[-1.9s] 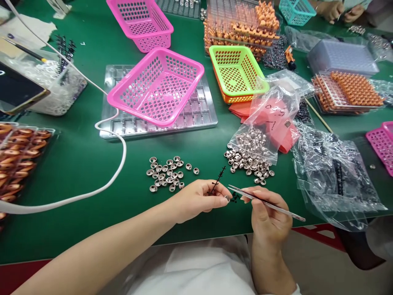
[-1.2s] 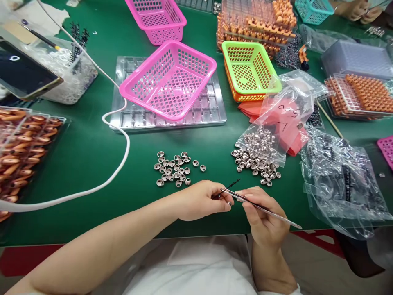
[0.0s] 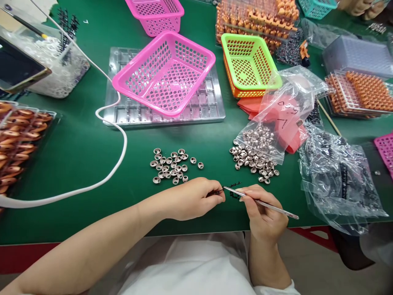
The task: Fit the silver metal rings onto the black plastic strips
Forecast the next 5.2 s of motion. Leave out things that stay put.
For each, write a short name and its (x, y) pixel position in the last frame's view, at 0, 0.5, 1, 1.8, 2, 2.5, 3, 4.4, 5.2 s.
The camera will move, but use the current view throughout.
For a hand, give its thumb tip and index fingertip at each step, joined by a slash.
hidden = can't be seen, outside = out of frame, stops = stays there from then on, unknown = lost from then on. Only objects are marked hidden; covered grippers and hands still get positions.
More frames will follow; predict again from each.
metal tweezers: (261, 202) (257, 218) (254, 222) (253, 224) (266, 215) (265, 196) (272, 199) (269, 212) (268, 214)
black plastic strip: (226, 188) (225, 191) (227, 190) (233, 192) (233, 192) (224, 180) (222, 174) stops
silver metal ring: hidden (218, 204) (221, 207) (224, 212) (225, 210) (226, 197) (228, 187) stops
left hand: (224, 197)/(222, 206) (230, 202)/(222, 210) (233, 206)/(225, 212) (227, 212)/(228, 217) (231, 211)/(228, 214) (224, 187)/(224, 194) (233, 184)/(231, 186) (231, 185)/(232, 182) (232, 189)/(233, 184)
right hand: (245, 197)/(247, 196) (243, 208)/(245, 209) (241, 211)/(244, 212) (248, 219)/(253, 224) (253, 208)/(257, 206) (255, 193)/(256, 191) (262, 196)/(265, 195) (250, 204)/(256, 201) (246, 204)/(254, 200)

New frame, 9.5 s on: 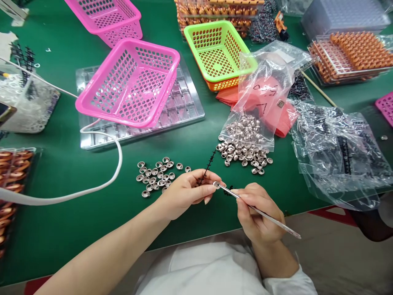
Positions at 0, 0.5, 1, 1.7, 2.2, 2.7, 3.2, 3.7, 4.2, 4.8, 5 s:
metal tweezers: (259, 211) (257, 212) (256, 212) (253, 214) (255, 211) (254, 213) (252, 212) (251, 215) (254, 211) stops
black plastic strip: (208, 167) (208, 169) (207, 172) (207, 176) stops
right hand: (238, 202)/(242, 198) (236, 203)/(240, 199) (236, 202)/(238, 199) (233, 202)/(234, 199) stops

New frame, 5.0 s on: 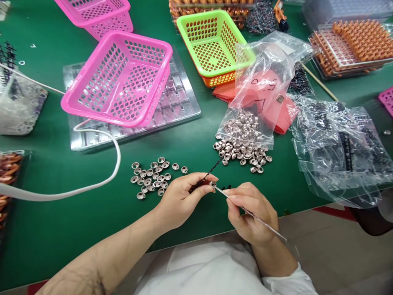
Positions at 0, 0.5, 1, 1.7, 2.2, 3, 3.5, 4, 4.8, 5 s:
metal tweezers: (251, 213) (259, 214) (260, 214) (257, 213) (253, 211) (258, 207) (257, 206) (285, 211) (286, 194) (284, 193)
black plastic strip: (206, 177) (205, 173) (207, 176) (209, 179) (209, 178) (191, 163) (188, 161) (216, 178) (219, 183) (220, 185)
silver metal ring: (212, 185) (213, 185) (214, 186) (215, 188) (214, 187) hidden hidden (177, 175) stops
left hand: (212, 185)/(218, 182) (214, 186)/(218, 182) (214, 188)/(220, 182) (211, 187)/(220, 185) (212, 186)/(219, 183) (185, 173)/(192, 170) (193, 171)/(187, 175) (214, 185)/(217, 186) (220, 186)/(221, 173) (220, 187)/(223, 172)
right hand: (231, 203)/(230, 201) (236, 203)/(240, 201) (238, 203)/(242, 203) (235, 202)/(236, 202) (232, 201)/(232, 201) (237, 199)/(241, 200) (236, 198)/(240, 199) (259, 200)/(266, 203) (269, 185)/(274, 187) (268, 186)/(272, 188)

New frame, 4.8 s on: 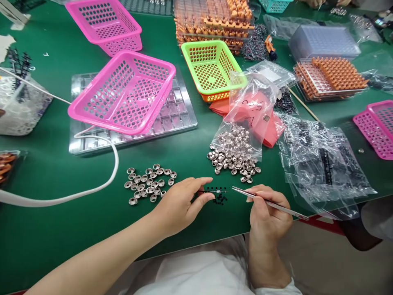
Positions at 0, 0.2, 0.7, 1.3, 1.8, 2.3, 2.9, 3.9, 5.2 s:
metal tweezers: (270, 203) (268, 203) (268, 205) (265, 207) (260, 206) (258, 209) (253, 217) (256, 202) (283, 208)
black plastic strip: (210, 192) (211, 193) (208, 188) (204, 200) (208, 196) (207, 196) (207, 195) (207, 199) (224, 177)
left hand: (211, 194)/(213, 182) (211, 195)/(214, 181) (209, 188)/(211, 197) (216, 196)/(211, 195) (212, 196)/(216, 192) (210, 195)/(216, 192) (212, 193)/(215, 191) (209, 197)/(216, 194) (230, 177)/(229, 171)
right hand: (255, 195)/(259, 196) (254, 195)/(257, 197) (253, 197)/(256, 199) (250, 198)/(253, 200) (243, 200)/(246, 201) (240, 200)/(243, 201) (233, 205)/(236, 205) (240, 196)/(241, 199) (269, 198)/(271, 201)

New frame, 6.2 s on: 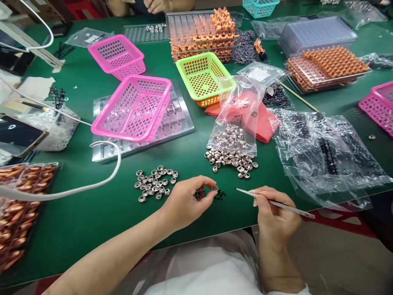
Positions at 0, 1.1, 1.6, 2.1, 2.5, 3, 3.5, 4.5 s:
metal tweezers: (275, 202) (242, 201) (242, 201) (240, 204) (239, 206) (239, 208) (236, 210) (234, 211)
black plastic strip: (201, 193) (195, 193) (197, 193) (197, 194) (197, 193) (193, 192) (192, 191) (191, 190)
silver metal ring: (215, 188) (205, 187) stops
left hand: (213, 191)/(216, 189) (205, 190)/(213, 180) (213, 195)/(209, 191) (214, 197)/(206, 191) (215, 198)/(205, 192) (212, 194)/(211, 187) stops
right hand: (258, 195)/(261, 196) (229, 196)/(228, 195) (227, 196)/(227, 194) (224, 201)/(224, 197) (223, 201)/(222, 197) (223, 202)/(222, 197) (221, 203)/(219, 197) (219, 202)/(217, 197)

